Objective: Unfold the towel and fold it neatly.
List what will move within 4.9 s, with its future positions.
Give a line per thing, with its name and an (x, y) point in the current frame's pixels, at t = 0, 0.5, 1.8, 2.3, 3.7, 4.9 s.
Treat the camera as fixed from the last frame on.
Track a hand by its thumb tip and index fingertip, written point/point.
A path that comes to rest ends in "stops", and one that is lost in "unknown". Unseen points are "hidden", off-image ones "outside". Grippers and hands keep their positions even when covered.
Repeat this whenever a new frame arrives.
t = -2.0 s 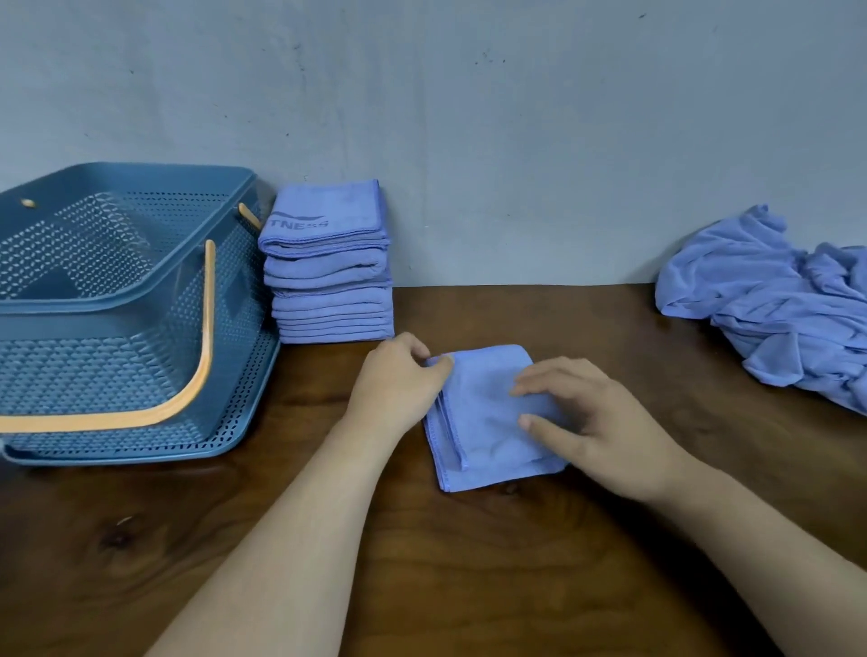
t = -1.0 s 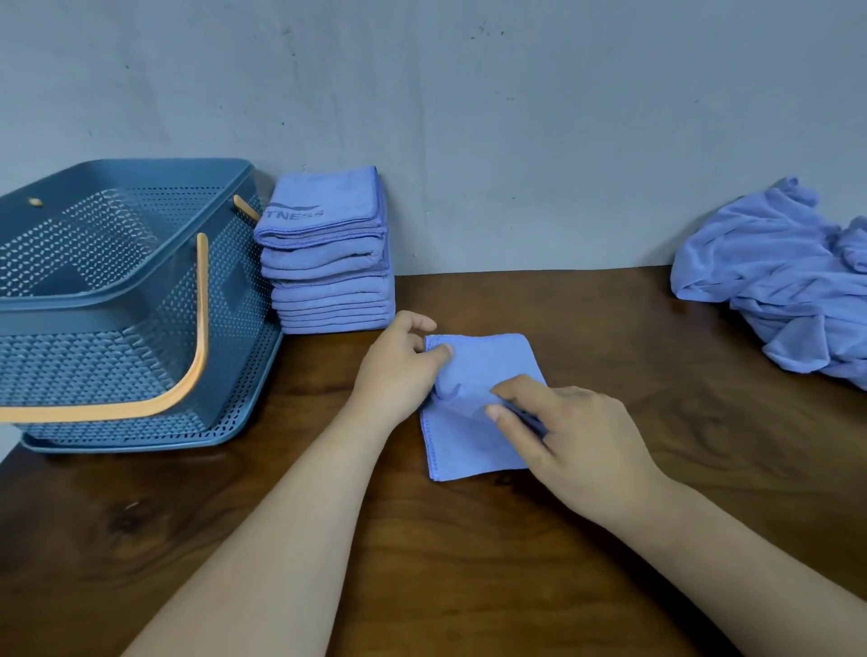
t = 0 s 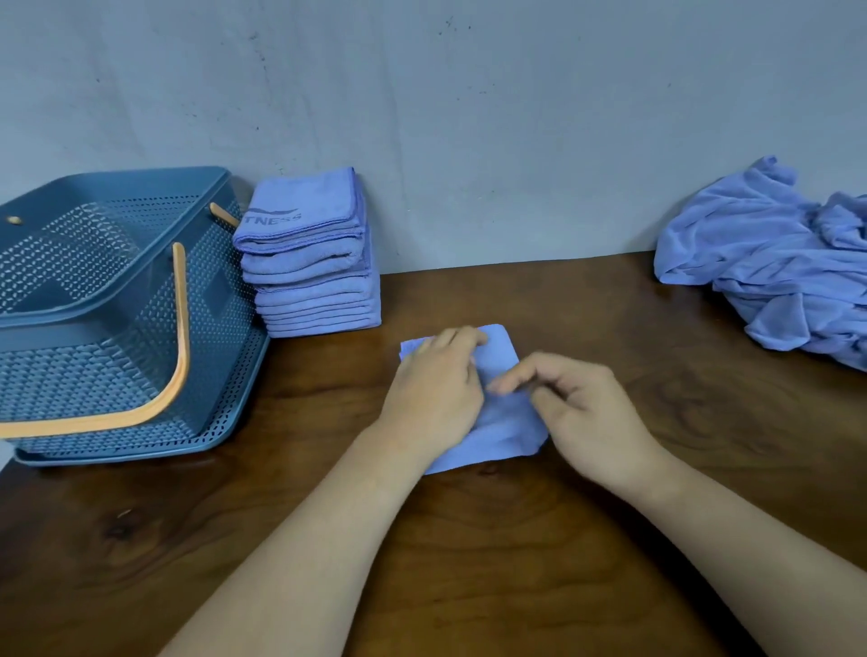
blue microfiber towel: (480, 405) (483, 406) (475, 393) (475, 391) (460, 336) (296, 191)
left hand: (464, 359)/(483, 337) (476, 369)/(472, 328) (456, 363)/(437, 326) (529, 394)/(493, 336) (406, 315)/(409, 298) (235, 161)/(229, 136)
right hand: (544, 392)/(504, 385) (508, 422)/(484, 348) (611, 425)/(590, 430) (537, 367)/(522, 357) (492, 287)/(494, 230) (347, 160)/(327, 139)

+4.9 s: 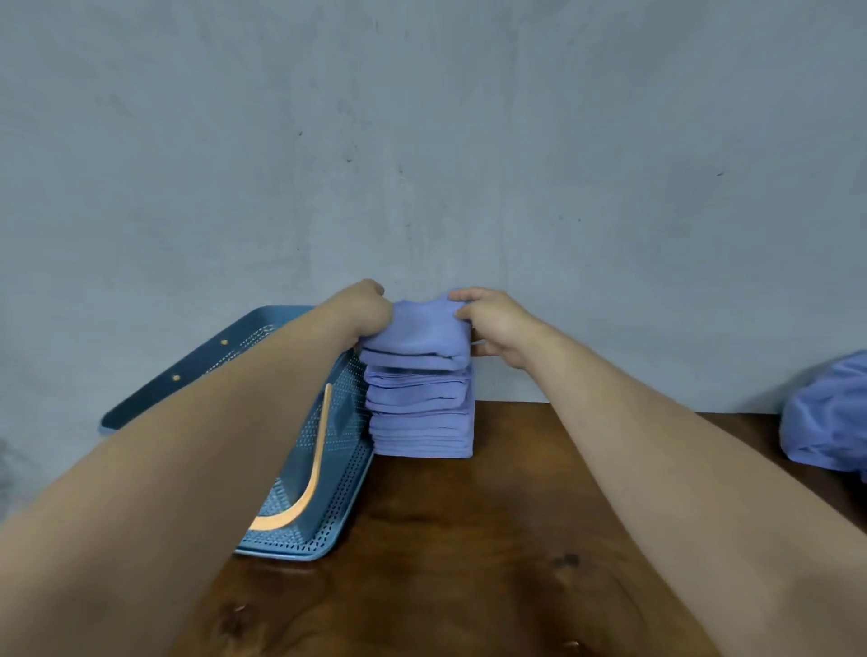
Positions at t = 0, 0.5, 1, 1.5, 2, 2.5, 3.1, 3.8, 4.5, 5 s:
blue Yoga Fitness towel: hidden hidden hidden hidden hidden hidden hidden outside (746, 442) (710, 537)
left hand: (377, 314)/(375, 290) (378, 331)/(383, 323) (456, 338)/(445, 321) (474, 344)/(454, 333) (631, 487)/(605, 442) (723, 561)/(706, 524) stops
right hand: (463, 319)/(449, 298) (464, 332)/(445, 314) (470, 338)/(455, 317) (505, 343)/(490, 322) (688, 437)/(668, 410) outside outside outside (832, 313)/(791, 273) (705, 512)/(678, 477)

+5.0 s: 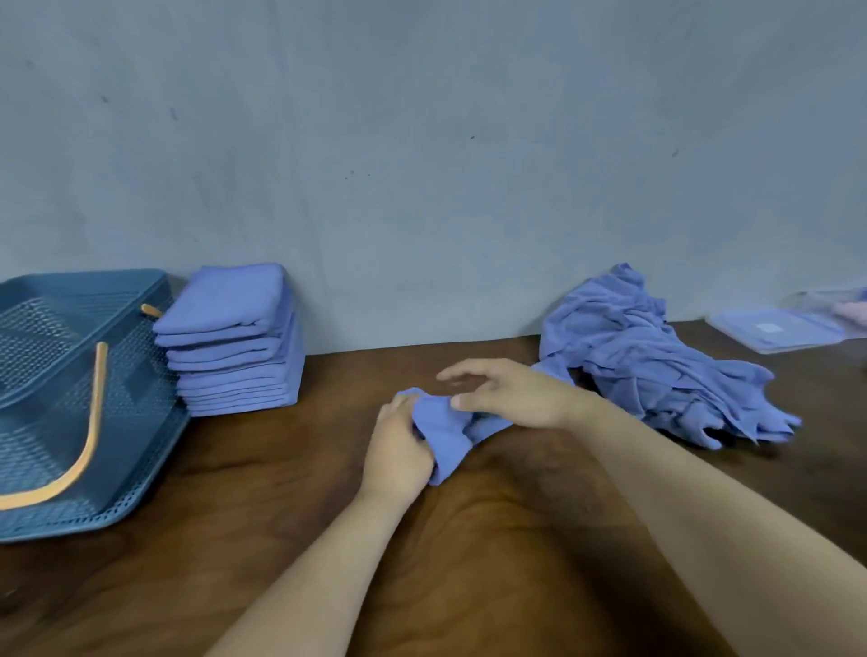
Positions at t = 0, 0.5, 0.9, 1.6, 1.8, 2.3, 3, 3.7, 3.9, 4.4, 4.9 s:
blue Yoga Fitness towel: (467, 420) (457, 430) (420, 471) (438, 493) (440, 498) (433, 505) (445, 525) (424, 515) (418, 510) (419, 513) (429, 494)
left hand: (428, 425)/(440, 422) (419, 441)/(420, 439) (334, 442)/(356, 446) (420, 474)/(413, 434) (411, 483)/(418, 455) (358, 454)/(364, 468) (440, 475)/(430, 470) (378, 444)/(380, 436) (376, 426)/(365, 446) (351, 418)/(351, 412) (338, 412)/(349, 406)
right hand: (458, 400)/(444, 380) (477, 426)/(463, 428) (494, 400)/(496, 392) (426, 447)/(432, 445) (439, 480)/(425, 456) (482, 458)/(499, 476) (480, 453)/(504, 460) (451, 455)/(445, 425) (464, 464)/(454, 429) (463, 434)/(462, 417) (442, 398)/(447, 371)

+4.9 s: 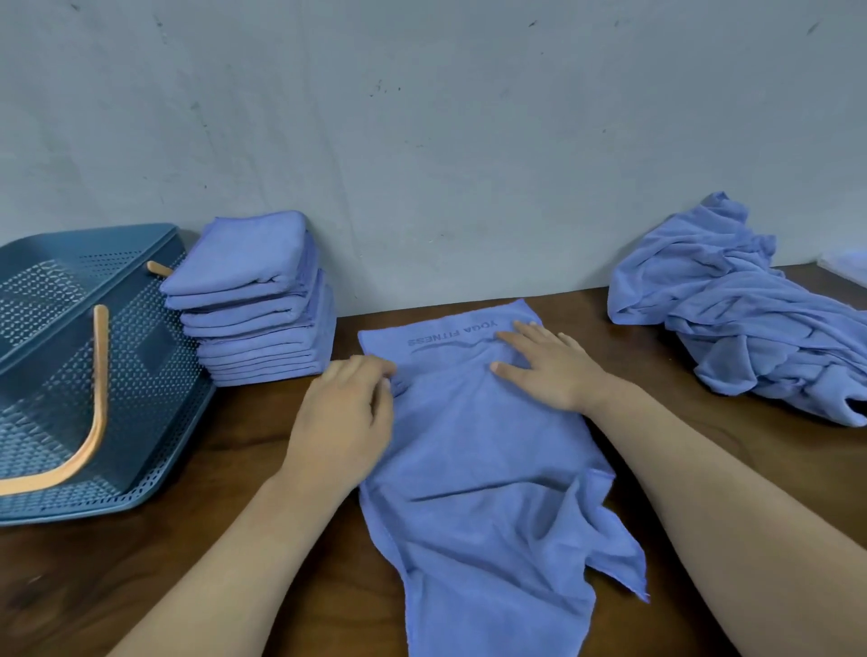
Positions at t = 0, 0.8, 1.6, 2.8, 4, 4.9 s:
blue Yoga Fitness towel: (485, 474) (476, 472) (485, 535) (502, 541) (515, 595) (470, 425)
left hand: (376, 381)/(388, 375) (378, 424)/(378, 398) outside outside outside (382, 362)/(373, 343)
right hand: (495, 363)/(499, 332) (524, 385)/(521, 359) (620, 563)/(604, 546) (648, 649)/(654, 643) outside (552, 350)/(529, 325)

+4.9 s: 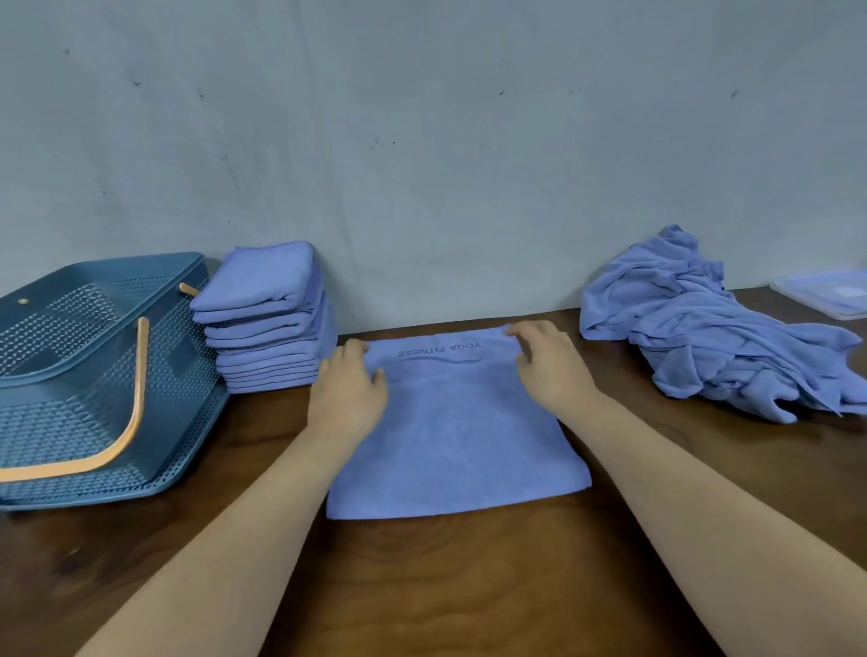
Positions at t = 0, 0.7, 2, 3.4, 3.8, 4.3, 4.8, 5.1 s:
blue Yoga Fitness towel: (454, 427) (467, 516) (465, 518) (464, 526) (455, 472) (461, 485) stops
left hand: (377, 370)/(369, 354) (446, 494)/(427, 435) (345, 470)/(351, 463) (341, 465)/(347, 459) (337, 377)/(350, 376) (356, 407)/(365, 394) (353, 408)/(357, 383) (359, 403)/(356, 380)
right hand: (526, 361)/(506, 339) (478, 481)/(473, 426) (550, 434)/(536, 430) (563, 421)/(552, 422) (537, 346)/(520, 350) (526, 383)/(509, 376) (531, 382)/(515, 373) (531, 383)/(515, 370)

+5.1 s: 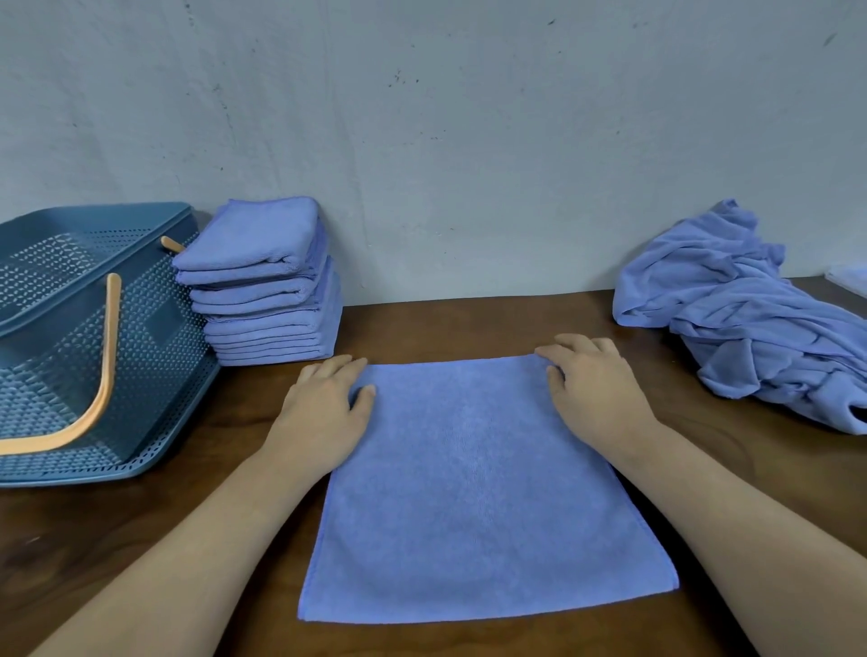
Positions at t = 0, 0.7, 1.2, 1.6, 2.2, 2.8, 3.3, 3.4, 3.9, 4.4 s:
blue Yoga Fitness towel: (474, 478) (476, 472) (472, 464) (467, 472) (481, 478) (476, 474) (478, 475) (477, 469) (481, 480) (492, 489)
left hand: (365, 384)/(363, 358) (450, 448)/(441, 380) (403, 386)/(401, 359) (449, 517)/(438, 437) (473, 568)/(468, 464) (502, 596)/(489, 595) (518, 601)/(500, 587) (495, 590)/(486, 577) (334, 599)/(355, 572) (313, 568)/(332, 543)
right hand: (560, 371)/(541, 355) (474, 427)/(470, 370) (501, 394)/(499, 355) (482, 537)/(472, 452) (536, 584)/(528, 459) (527, 598)/(522, 603) (522, 590)/(524, 584) (538, 591)/(532, 575) (665, 576)/(635, 556) (695, 545)/(657, 524)

